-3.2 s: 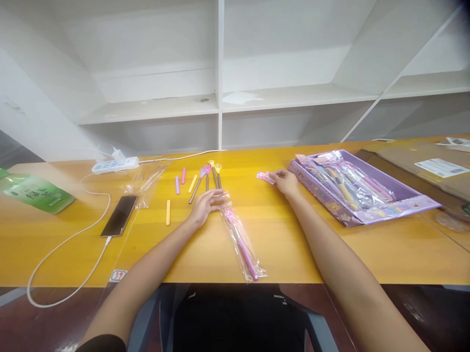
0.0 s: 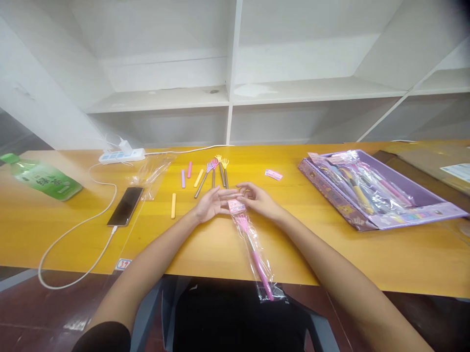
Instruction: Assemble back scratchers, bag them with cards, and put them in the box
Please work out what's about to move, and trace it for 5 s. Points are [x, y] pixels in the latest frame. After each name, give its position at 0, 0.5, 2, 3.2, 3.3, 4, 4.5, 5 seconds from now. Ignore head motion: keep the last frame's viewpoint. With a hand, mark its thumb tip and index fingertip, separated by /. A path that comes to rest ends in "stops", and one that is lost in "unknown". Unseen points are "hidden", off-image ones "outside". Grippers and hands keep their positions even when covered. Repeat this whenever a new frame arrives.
pink back scratcher in clear bag: [256, 253] [248, 247] [225, 237] [258, 215] [302, 186] [371, 171] [370, 180] [369, 177]
pink header card: [236, 205] [238, 198] [233, 190] [244, 188] [283, 165] [350, 155] [348, 153] [346, 152]
left hand: [221, 185]/[239, 192] [238, 202]/[240, 202] [229, 194]/[228, 195] [220, 187]/[216, 183] [225, 188]/[220, 185] [229, 192]/[227, 190] [223, 200]/[228, 201] [224, 202]/[230, 205]
right hand: [238, 197]/[236, 187] [239, 190]/[238, 191] [239, 195]/[243, 189] [263, 222]/[258, 205] [312, 206]/[308, 188] [383, 173]/[378, 170] [338, 154]/[330, 155] [224, 172]/[229, 176]

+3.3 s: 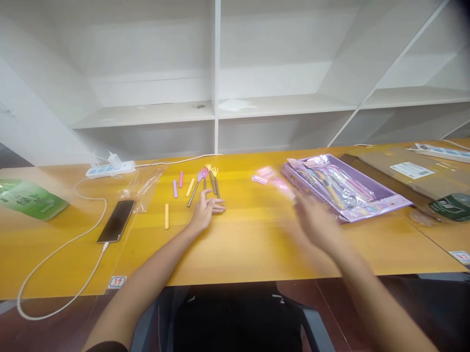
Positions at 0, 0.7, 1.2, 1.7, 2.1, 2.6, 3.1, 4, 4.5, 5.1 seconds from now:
pink back scratcher in clear bag: [285, 190] [340, 173] [339, 181] stops
pink header card: [266, 172] [321, 160] [319, 159] stops
telescopic back scratcher with yellow claw: [217, 182] [217, 182] [217, 182] [215, 184] [223, 190] [237, 191] [240, 186] [238, 196] [232, 195] [233, 197]
yellow handle grip: [167, 216] [167, 216] [167, 216] [167, 216] [167, 216] [167, 216] [164, 219] [198, 199] [198, 203] [198, 203]
left hand: [216, 197]/[212, 193] [220, 200]/[219, 198] [215, 208]/[220, 209] [216, 210]/[222, 212] [217, 211]/[223, 213] [217, 217]/[222, 218] [161, 216]/[156, 216] [198, 203]/[201, 199] [198, 206]/[202, 203] [198, 207]/[202, 203]
right hand: [294, 207]/[290, 191] [348, 174]/[344, 172] [311, 160]/[305, 161] [215, 181]/[220, 185] [221, 189]/[225, 193] [237, 180]/[237, 189] [237, 179]/[236, 185] [243, 190]/[245, 191] [244, 189]/[244, 191] [244, 193]/[245, 196]

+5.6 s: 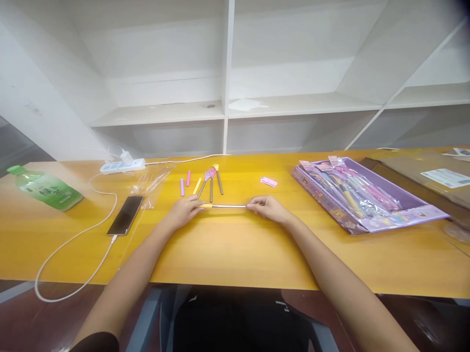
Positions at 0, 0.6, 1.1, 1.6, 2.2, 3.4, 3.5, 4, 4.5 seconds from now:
telescopic back scratcher with yellow claw: [236, 206] [235, 208] [236, 211] [236, 212] [238, 215] [236, 222] stops
yellow handle grip: [204, 206] [205, 208] [206, 213] [209, 214] [215, 218] [220, 223] [221, 224] [220, 224] [224, 221]
left hand: [204, 208]/[207, 205] [207, 211]/[209, 207] [209, 215]/[211, 215] [212, 216]/[214, 215] [218, 220]/[220, 218] [223, 227]/[224, 224] [223, 227]/[224, 223] [223, 227]/[224, 223] [225, 224]/[227, 221]
right hand: [246, 206]/[248, 210] [245, 209]/[246, 214] [245, 211]/[249, 217] [244, 212]/[248, 219] [250, 199]/[244, 220] [239, 209]/[242, 228] stops

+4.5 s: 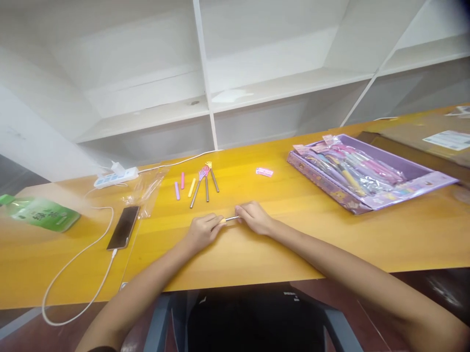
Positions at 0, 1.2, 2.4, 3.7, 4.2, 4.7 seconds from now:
telescopic back scratcher with yellow claw: [234, 217] [227, 219] [251, 235] [233, 243] [241, 226] [240, 239]
yellow handle grip: [220, 222] hidden [164, 244] hidden hidden hidden
left hand: [223, 224]/[225, 221] [226, 222]/[221, 222] [166, 244]/[160, 248] [226, 248]/[222, 250] [235, 237]/[233, 235] [217, 246]/[212, 246]
right hand: [234, 207]/[239, 223] [225, 221]/[230, 221] [350, 231]/[338, 225] [249, 240]/[246, 240] [253, 223]/[253, 225] [262, 229]/[268, 233]

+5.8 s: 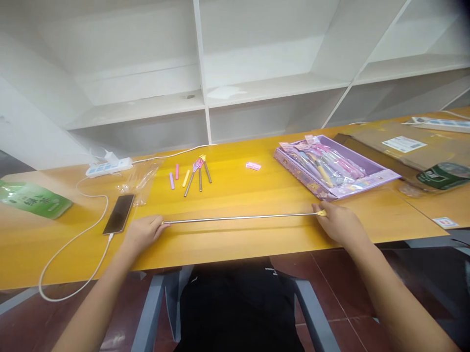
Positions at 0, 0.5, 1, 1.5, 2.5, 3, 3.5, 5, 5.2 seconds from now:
telescopic back scratcher with yellow claw: [241, 217] [230, 221] [230, 222] [234, 214] [241, 220] [228, 212] [225, 210] [224, 205] [244, 191]
yellow handle grip: [161, 225] hidden hidden hidden [159, 231] [187, 221] [213, 212] [205, 205] [228, 193]
clear plastic bag: [145, 180] [145, 180] [145, 180] [145, 180] [145, 180] [145, 180] [145, 180] [133, 144] [181, 149]
left hand: [166, 223]/[156, 229] [228, 224]/[219, 225] [226, 225]/[220, 226] [181, 218]/[176, 222] [163, 231]/[156, 234] [213, 216]/[207, 217] [218, 213]/[214, 210] [129, 146]/[134, 143] [216, 189]/[218, 186]
right hand: [317, 207]/[322, 214] [235, 215]/[241, 218] [235, 216]/[239, 220] [285, 212]/[283, 210] [323, 214]/[317, 210] [259, 206]/[255, 204] [237, 212]/[238, 206] [233, 206]/[238, 208] [250, 186]/[252, 188]

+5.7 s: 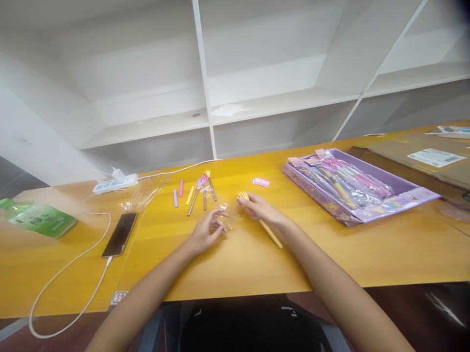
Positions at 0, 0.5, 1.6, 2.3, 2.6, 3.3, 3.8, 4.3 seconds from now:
telescopic back scratcher with yellow claw: [256, 213] [247, 222] [239, 219] [237, 222] [235, 224] [238, 216] [238, 223] [239, 224]
yellow handle grip: [272, 235] [270, 244] hidden hidden hidden hidden hidden hidden
clear plastic bag: [217, 207] [198, 236] [194, 235] [189, 234] [190, 232] [187, 241] stops
left hand: [224, 226]/[224, 212] [224, 228]/[222, 211] [228, 243]/[226, 224] [223, 235]/[225, 224] [224, 234]/[225, 221] [222, 230]/[224, 221] [223, 231]/[225, 226] [224, 234]/[227, 229]
right hand: [237, 198]/[240, 205] [231, 222]/[232, 218] [230, 224]/[234, 228] [234, 220]/[239, 229] [233, 223]/[237, 229] [238, 215]/[237, 213] [237, 225]/[236, 224] [238, 226]/[238, 225]

